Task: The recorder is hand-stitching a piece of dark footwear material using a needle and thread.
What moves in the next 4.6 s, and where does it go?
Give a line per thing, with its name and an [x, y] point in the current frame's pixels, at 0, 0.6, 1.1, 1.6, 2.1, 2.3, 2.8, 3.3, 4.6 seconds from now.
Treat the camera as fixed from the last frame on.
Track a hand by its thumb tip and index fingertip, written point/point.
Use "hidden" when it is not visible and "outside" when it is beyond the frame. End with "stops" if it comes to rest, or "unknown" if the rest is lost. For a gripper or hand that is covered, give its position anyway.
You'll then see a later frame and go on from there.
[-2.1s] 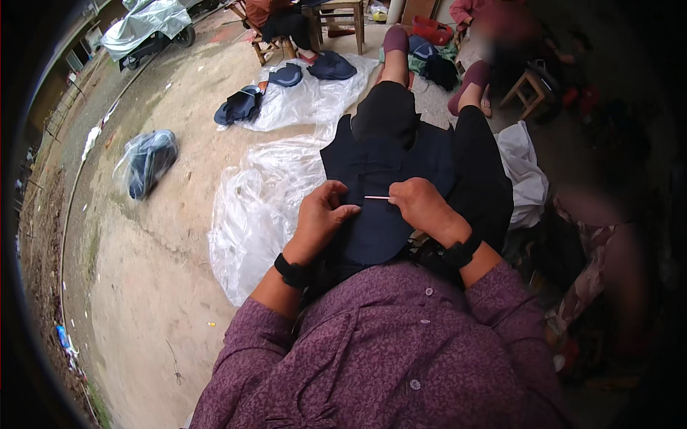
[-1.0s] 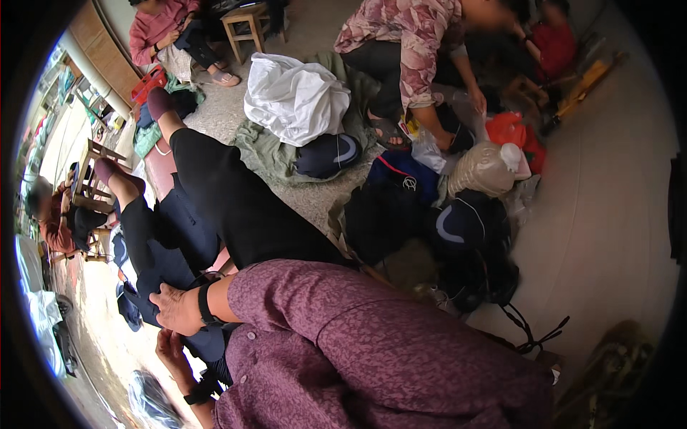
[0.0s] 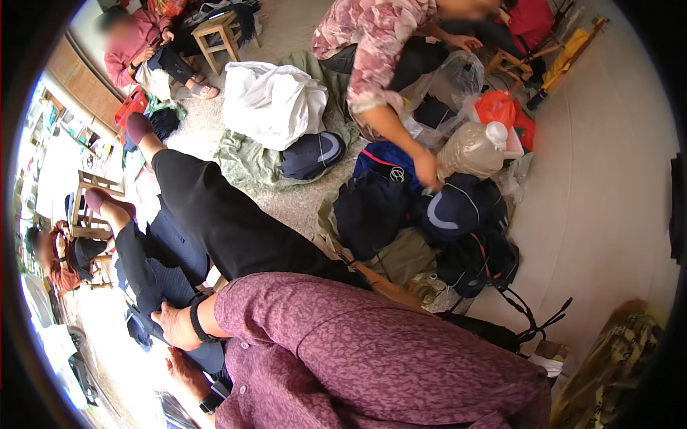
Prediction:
navy fabric shoe upper: [177, 306] [186, 327] [189, 329] [189, 330] [188, 326] [186, 329] [191, 317] [178, 335] [182, 327]
pink needle: hidden hidden [154, 362] [157, 384] [167, 420] [169, 400] [183, 328] [170, 332] [187, 310]
black thread cord: hidden [182, 344] [180, 354] [179, 363] [179, 377] [174, 376] [177, 370] [168, 375] [160, 322]
left hand: [172, 349]/[175, 345] [175, 369]/[181, 372] [155, 359]/[161, 355] [161, 382]/[157, 377] [168, 414]/[164, 411] [163, 404]/[158, 400] [188, 339]/[183, 333] [177, 344]/[171, 343] [189, 333]/[176, 325]
right hand: [189, 344]/[181, 332] [191, 338]/[186, 326] [196, 339]/[183, 326] [202, 334]/[184, 319] [206, 324]/[179, 304] [204, 324]/[175, 303] [182, 292]/[164, 269] [181, 331]/[178, 327] [188, 305]/[191, 301]

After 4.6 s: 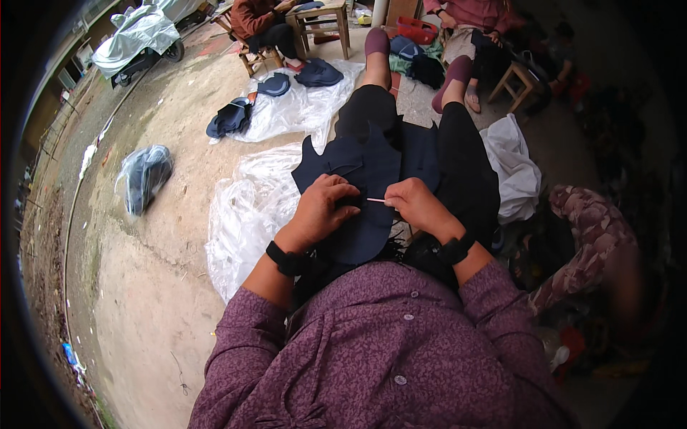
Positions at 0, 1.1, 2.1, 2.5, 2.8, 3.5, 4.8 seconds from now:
pink needle: [378, 201] [359, 200] [348, 203] [328, 203] [332, 178] [321, 148] [288, 163]
black thread cord: [341, 169] [336, 172] [364, 217] [349, 194] [339, 200] hidden [317, 198]
left hand: [354, 211]/[357, 193] [345, 208]/[344, 203] [333, 205]/[330, 206] [312, 209]/[309, 212] [314, 165]/[317, 169] [327, 159]/[337, 158] [288, 173]/[297, 167]
right hand: [387, 201]/[390, 203] [369, 204]/[374, 204] [383, 191]/[379, 190] [391, 193]/[387, 186] [388, 195]/[385, 183] [381, 199]/[379, 190] [350, 214]/[349, 189]

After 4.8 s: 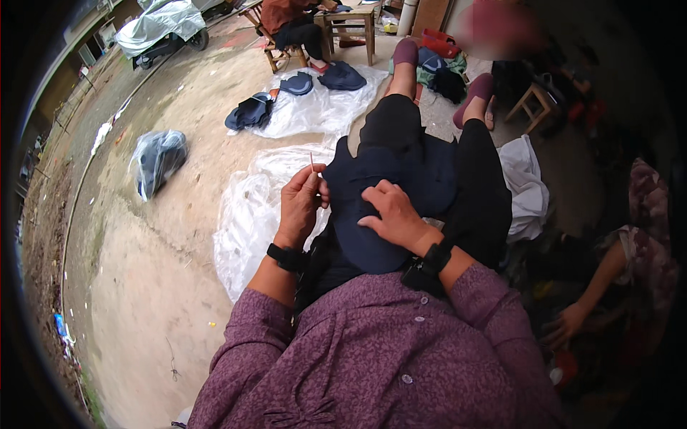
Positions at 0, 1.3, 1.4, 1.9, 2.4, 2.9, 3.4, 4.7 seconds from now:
navy fabric shoe upper: [367, 206] [365, 210] [365, 209] [368, 210] [375, 209] stops
pink needle: [312, 163] [348, 203] [348, 202] [362, 199] [373, 197] [380, 202] [388, 206] hidden
black thread cord: [337, 199] [328, 220] [329, 221] hidden hidden hidden [377, 211] [399, 194]
left hand: [311, 172]/[321, 167] [331, 206]/[338, 204] [332, 204]/[337, 204] [353, 205]/[355, 201] [359, 204]/[355, 203] [365, 213]/[355, 200] [367, 217]/[352, 198] [371, 216]/[352, 199]
right hand: [368, 218]/[371, 194] [364, 216]/[366, 191] [364, 216]/[367, 191] [366, 216]/[367, 193] [385, 194]/[385, 194] [375, 201]/[377, 199] [410, 216]/[406, 214] [433, 190]/[433, 191]

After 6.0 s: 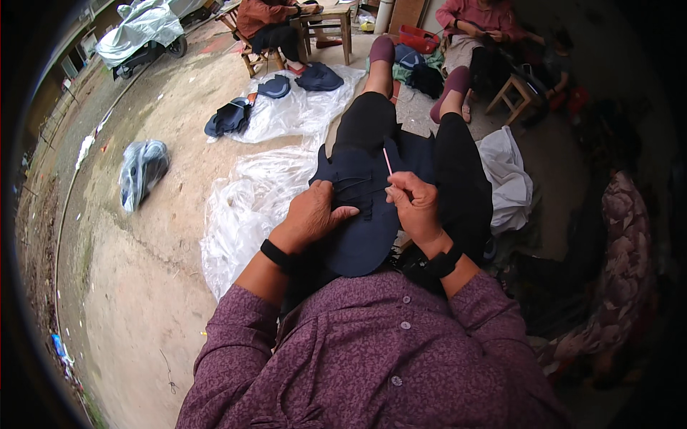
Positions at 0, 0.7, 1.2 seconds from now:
pink needle: [388, 164] [387, 200] [382, 193]
right hand: [388, 186]/[389, 186] [398, 207]/[399, 211] [393, 196]/[396, 196]

